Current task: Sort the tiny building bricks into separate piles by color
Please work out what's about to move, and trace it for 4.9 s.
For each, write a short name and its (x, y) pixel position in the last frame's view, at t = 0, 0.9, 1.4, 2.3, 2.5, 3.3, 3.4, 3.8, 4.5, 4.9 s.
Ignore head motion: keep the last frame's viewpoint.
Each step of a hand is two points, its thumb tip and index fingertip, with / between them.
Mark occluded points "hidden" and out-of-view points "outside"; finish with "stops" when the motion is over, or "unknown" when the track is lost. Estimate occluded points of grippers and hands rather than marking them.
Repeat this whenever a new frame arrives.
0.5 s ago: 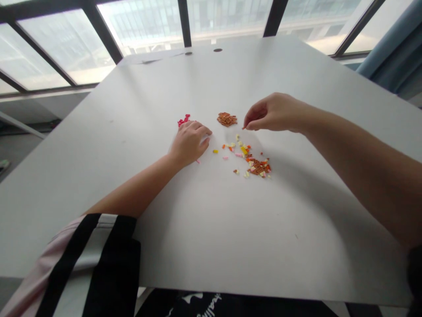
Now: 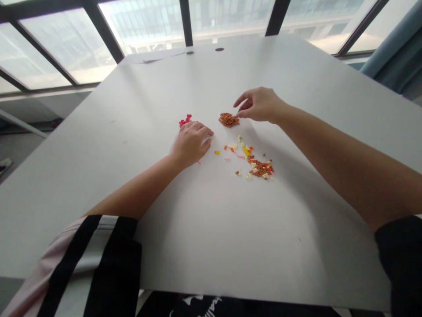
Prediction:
pinch of brown bricks: (256, 163) (256, 163) (256, 162) (254, 158) (253, 157) (254, 157) (254, 158) (253, 158) (250, 132) (233, 120)
right hand: (236, 117)/(232, 110) (252, 143)/(251, 143) (261, 161)/(255, 164) (264, 158)/(256, 162) (258, 158)/(256, 161) (257, 161)/(252, 161) (257, 162)/(252, 162) (257, 157)/(252, 161) (250, 133)/(246, 134) (233, 120)/(228, 120)

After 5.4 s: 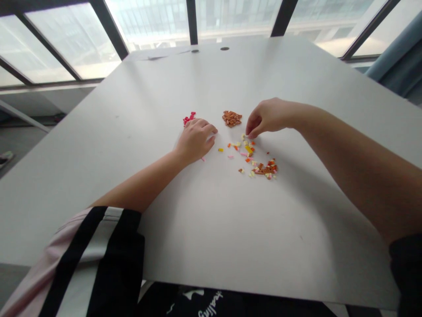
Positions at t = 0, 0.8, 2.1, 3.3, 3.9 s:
right hand: (247, 138)/(246, 135) (255, 144)/(250, 147) (256, 153)/(256, 154) (269, 149)/(266, 153) (273, 153)/(274, 158)

